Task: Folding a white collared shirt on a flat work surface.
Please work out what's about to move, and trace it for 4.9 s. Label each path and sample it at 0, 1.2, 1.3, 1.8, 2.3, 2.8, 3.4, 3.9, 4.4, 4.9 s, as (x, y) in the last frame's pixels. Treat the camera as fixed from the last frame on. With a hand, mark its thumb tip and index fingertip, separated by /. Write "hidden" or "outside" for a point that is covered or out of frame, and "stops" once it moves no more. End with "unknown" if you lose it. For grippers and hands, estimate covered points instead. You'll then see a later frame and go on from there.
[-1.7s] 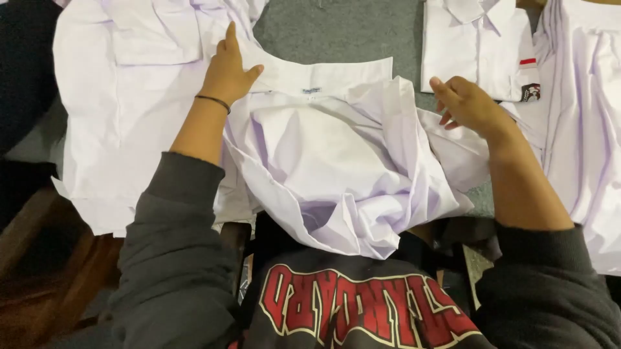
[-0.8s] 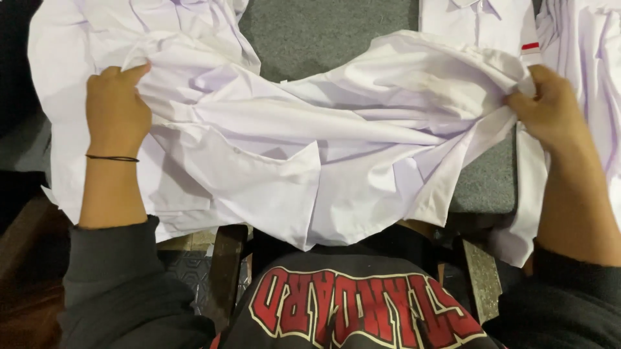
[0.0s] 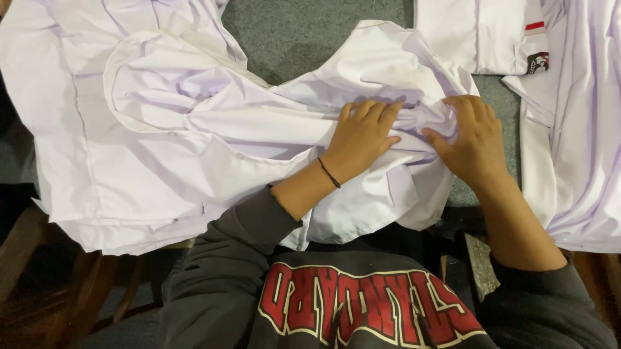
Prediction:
white collared shirt, unbuttoned: (301, 136) (301, 136) (307, 135) (301, 144) (297, 132) (301, 142) (309, 155) (307, 127) stops
left hand: (395, 140)/(398, 104) (340, 175)/(347, 181) (322, 182)/(330, 192) (338, 234)/(353, 226) (332, 157)/(352, 149) (341, 218)/(357, 207) (335, 114)/(328, 101) (314, 24)/(310, 8) (348, 110)/(353, 80) (306, 58)/(332, 54)
right hand: (429, 131)/(448, 103) (473, 154)/(478, 159) (516, 150)/(520, 155) (476, 144)/(484, 150) (403, 52)/(407, 40) (457, 130)/(443, 137) (412, 110)/(413, 111) (415, 65)/(419, 44) (396, 100)/(389, 88) (372, 130)/(358, 124)

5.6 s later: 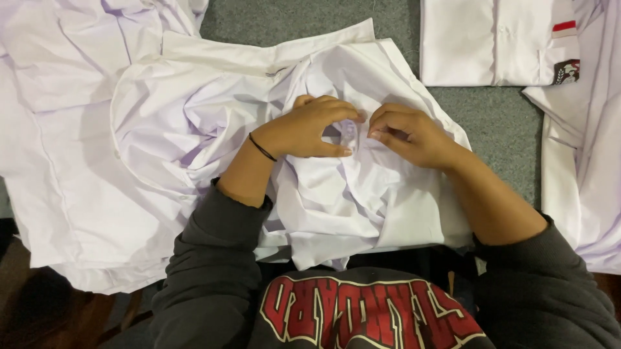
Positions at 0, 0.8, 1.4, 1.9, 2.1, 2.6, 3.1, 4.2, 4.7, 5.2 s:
left hand: (349, 154)/(362, 120) (338, 166)/(356, 124) (363, 142)/(360, 120) (362, 130)/(369, 127) (361, 132)/(362, 125) (362, 136)/(364, 128) (362, 143)/(358, 113) (338, 98)/(345, 76) (350, 120)/(359, 119) (353, 122)/(353, 111)
right hand: (373, 137)/(370, 136) (370, 147)/(368, 146) (374, 137)/(382, 135) (381, 121)/(385, 120) (400, 108)/(402, 109) (463, 71)/(465, 59) (371, 132)/(376, 131) (423, 90)/(426, 64) (439, 79)/(439, 66) (357, 128)/(361, 127)

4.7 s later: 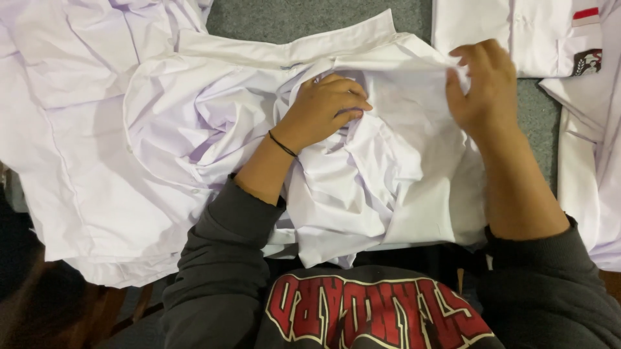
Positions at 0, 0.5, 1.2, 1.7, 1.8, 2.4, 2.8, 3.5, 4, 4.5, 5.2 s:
white collared shirt, unbuttoned: (306, 150) (309, 155) (308, 153) (303, 148) (302, 151) (307, 144) (306, 137) (302, 135) stops
left hand: (359, 113)/(369, 112) (363, 115)/(363, 104) (360, 106)/(365, 104) (354, 121)/(354, 126) (347, 130)/(345, 136) (402, 108)/(410, 92) (402, 117)/(411, 102) (392, 116)/(407, 103) (394, 116)/(411, 99) (393, 116)/(409, 102) (394, 115)/(397, 111)
right hand: (452, 70)/(453, 56) (366, 122)/(370, 120) (455, 51)/(460, 55) (437, 68)/(433, 48) (432, 78)/(426, 58) (434, 108)/(432, 86) (428, 88)/(429, 75) (445, 72)/(443, 76) (421, 90)/(415, 93) (441, 65)/(438, 69) (420, 88)/(418, 86)

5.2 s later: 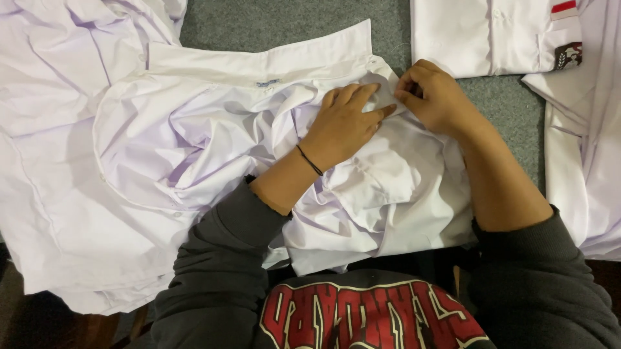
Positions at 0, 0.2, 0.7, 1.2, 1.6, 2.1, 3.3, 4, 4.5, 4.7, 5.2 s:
white collared shirt, unbuttoned: (283, 150) (282, 149) (283, 148) (284, 149) (286, 150) (286, 147) (288, 149) (294, 153) (296, 145) stops
left hand: (378, 124)/(380, 119) (377, 125)/(381, 116) (376, 125)/(383, 114) (393, 128)/(408, 97) (391, 128)/(405, 99) (389, 128)/(402, 101) (390, 128)/(404, 106) (324, 52)/(314, 21) (295, 19)/(281, 15) (290, 17)/(279, 11) (269, 39)/outside
right hand: (401, 94)/(399, 93) (404, 86)/(407, 89) (409, 77)/(411, 82) (412, 83)/(414, 86) (413, 82)/(415, 85) (412, 82)/(418, 78) (442, 80)/(458, 101) (419, 117)/(425, 105) (424, 121)/(429, 123) (424, 125)/(430, 128) (429, 106)/(434, 107)

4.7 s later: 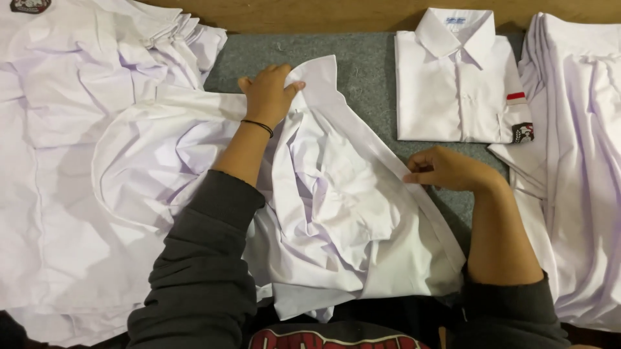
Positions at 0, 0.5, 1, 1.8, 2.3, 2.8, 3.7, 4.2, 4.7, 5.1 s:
left hand: (299, 85)/(290, 80) (279, 99)/(295, 68) (388, 178)/(392, 156) (386, 177)/(389, 155) (383, 176)/(389, 153) (383, 181)/(393, 165) (385, 184)/(398, 164) (384, 184)/(398, 166) (384, 184)/(395, 169) (383, 183)/(394, 170)
right hand: (406, 180)/(411, 183) (410, 165)/(415, 167) (406, 165)/(405, 158) (412, 157)/(411, 152) (403, 162)/(407, 158) (420, 153)/(422, 151) (447, 228)/(453, 236) (472, 246)/(488, 262) (401, 274)/(411, 263) (413, 264)/(416, 258)

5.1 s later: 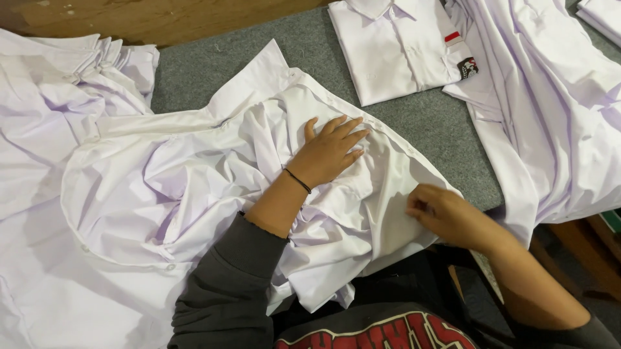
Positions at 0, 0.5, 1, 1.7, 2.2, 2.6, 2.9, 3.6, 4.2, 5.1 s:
white collared shirt, unbuttoned: (270, 184) (267, 184) (269, 182) (285, 185) (277, 183) (281, 182) (279, 183) (277, 186) (283, 185) (289, 189)
left hand: (360, 150)/(366, 135) (358, 151)/(365, 133) (353, 136)/(356, 120) (357, 110)/(347, 116) (281, 97)/(275, 103) (283, 100)/(275, 97) (283, 98)/(276, 97) (283, 99)/(276, 97) (288, 91)/(281, 91) (232, 93)/(220, 102)
right hand: (410, 216)/(411, 210) (477, 150)/(485, 129) (434, 178)/(437, 183) (443, 184)/(443, 183) (449, 142)/(447, 135) (385, 136)/(382, 122) (377, 124)/(377, 124) (437, 99)/(444, 104) (421, 143)/(418, 130) (511, 118)/(504, 110)

